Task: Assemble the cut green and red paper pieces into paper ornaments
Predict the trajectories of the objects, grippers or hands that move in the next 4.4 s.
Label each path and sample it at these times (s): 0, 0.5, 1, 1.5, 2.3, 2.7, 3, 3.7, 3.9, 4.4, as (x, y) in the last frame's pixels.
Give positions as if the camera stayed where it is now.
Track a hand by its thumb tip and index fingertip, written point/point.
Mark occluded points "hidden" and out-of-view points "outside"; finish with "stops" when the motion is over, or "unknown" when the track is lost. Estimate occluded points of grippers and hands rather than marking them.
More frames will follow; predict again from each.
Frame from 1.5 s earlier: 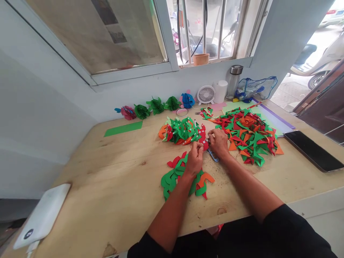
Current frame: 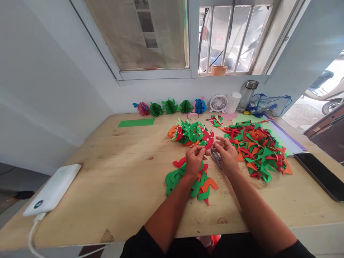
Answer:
right hand: (215, 144)/(217, 139) (208, 149)/(206, 149) (208, 149)/(207, 148) (209, 149)/(207, 148) (208, 150)/(206, 147) stops

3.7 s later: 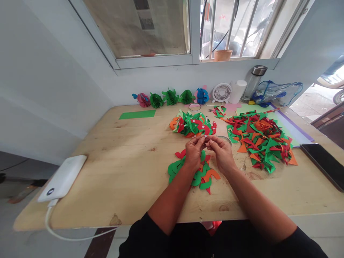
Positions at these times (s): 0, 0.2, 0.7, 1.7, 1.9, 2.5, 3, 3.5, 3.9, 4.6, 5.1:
red curved paper cutout: (206, 140) (207, 140) (207, 140) (209, 140) (209, 141) (208, 140) (208, 139) (208, 137) (213, 135) stops
left hand: (206, 137)/(206, 137) (206, 138)/(206, 137) (207, 138)/(207, 137) (211, 140)/(211, 139) (211, 140)/(210, 138) (209, 140)/(209, 140) (211, 141)/(210, 140) (208, 139)/(208, 139) (212, 141)/(212, 141) (214, 141)/(213, 144) (214, 142)/(213, 146)
right hand: (209, 141)/(206, 137) (209, 141)/(206, 138) (209, 141)/(206, 138) (210, 139)/(209, 140) (210, 140)/(209, 140) (211, 141)/(209, 141) (211, 141)/(209, 142) (214, 139)/(213, 134) (212, 139)/(213, 141) stops

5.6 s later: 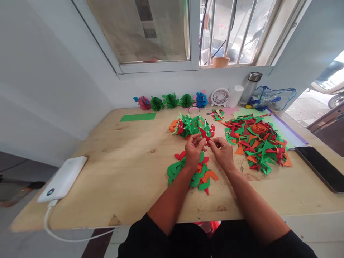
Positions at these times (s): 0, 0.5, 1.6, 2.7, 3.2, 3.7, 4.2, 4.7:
red curved paper cutout: (205, 135) (200, 139) (204, 145) (215, 151) stops
left hand: (206, 139)/(201, 136) (204, 138)/(203, 137) (206, 142)/(204, 143) (214, 156)/(213, 157) stops
right hand: (209, 142)/(209, 145) (204, 144)/(207, 150) (221, 140)/(219, 140) (217, 140)/(214, 140) stops

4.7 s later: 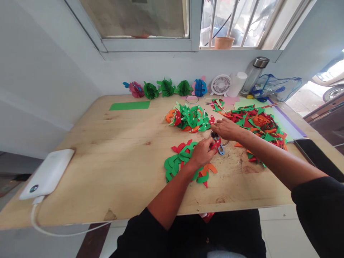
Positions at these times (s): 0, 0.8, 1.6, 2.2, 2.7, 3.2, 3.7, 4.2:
red curved paper cutout: (217, 145) (217, 146) (209, 142) (207, 143) stops
left hand: (215, 149)/(214, 150) (216, 150)/(216, 151) (213, 137)/(210, 138) (207, 135)/(206, 135) (207, 135)/(208, 134) (208, 135)/(208, 134) (205, 134)/(206, 134) (207, 135)/(208, 136)
right hand: (217, 131)/(215, 131) (226, 133)/(225, 134) (212, 134)/(214, 127) (212, 136)/(211, 134) (210, 136)/(209, 135) (210, 137)/(208, 134) (209, 138)/(206, 134) (212, 136)/(208, 134)

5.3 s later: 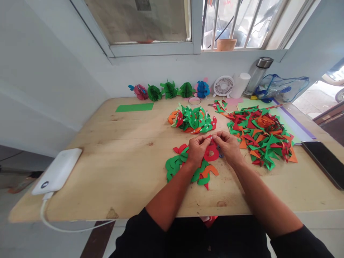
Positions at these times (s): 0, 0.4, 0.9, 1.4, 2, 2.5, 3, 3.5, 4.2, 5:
red curved paper cutout: (211, 150) (212, 149) (212, 150) (212, 152) (211, 150) (211, 150) (210, 149) (207, 148) (203, 142) (198, 142)
blue-handled thread snips: (220, 151) (220, 151) (220, 151) (220, 151) (220, 151) (220, 151) (220, 151) (221, 146) (229, 137) (229, 137)
left hand: (211, 139)/(212, 140) (212, 140)/(212, 141) (213, 141)/(213, 142) (213, 141)/(213, 143) (209, 136)/(212, 142) (214, 140)/(211, 143) (214, 140)/(212, 142) (208, 138)/(205, 132) (201, 134)/(203, 133) (199, 133)/(201, 131)
right hand: (213, 136)/(213, 139) (215, 135)/(213, 139) (213, 137)/(213, 140) (213, 138)/(213, 141) (214, 137)/(212, 140) (215, 136)/(213, 141) (224, 131)/(221, 133) (216, 144)/(220, 136) (226, 133)/(224, 132) (225, 133)/(219, 137)

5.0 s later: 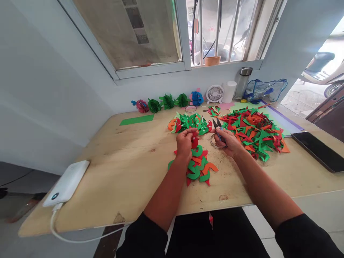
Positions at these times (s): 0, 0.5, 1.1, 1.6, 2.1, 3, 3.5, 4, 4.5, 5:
red curved paper cutout: (195, 140) (182, 146) (182, 148) (181, 147) (186, 147) (187, 151) stops
blue-handled thread snips: (219, 130) (209, 139) (204, 146) (207, 138) (212, 131) (210, 133) (213, 132) (205, 144) (204, 143) (206, 138)
green curved paper cutout: (197, 151) (197, 151) (193, 152) (195, 141) (198, 134) (194, 135) (193, 138) stops
left hand: (195, 132)/(196, 130) (184, 137)/(187, 135) (183, 137)/(185, 135) (181, 136)/(183, 134) (187, 137)/(189, 140) (192, 141)/(193, 143) (191, 141)/(192, 143) stops
right hand: (216, 129)/(213, 134) (206, 143)/(207, 147) (203, 149)/(206, 152) (204, 144)/(208, 147) (206, 138)/(212, 140) (205, 139)/(212, 142) (208, 135)/(208, 135) (201, 147)/(200, 148) (199, 148)/(198, 148) (200, 144)/(199, 145)

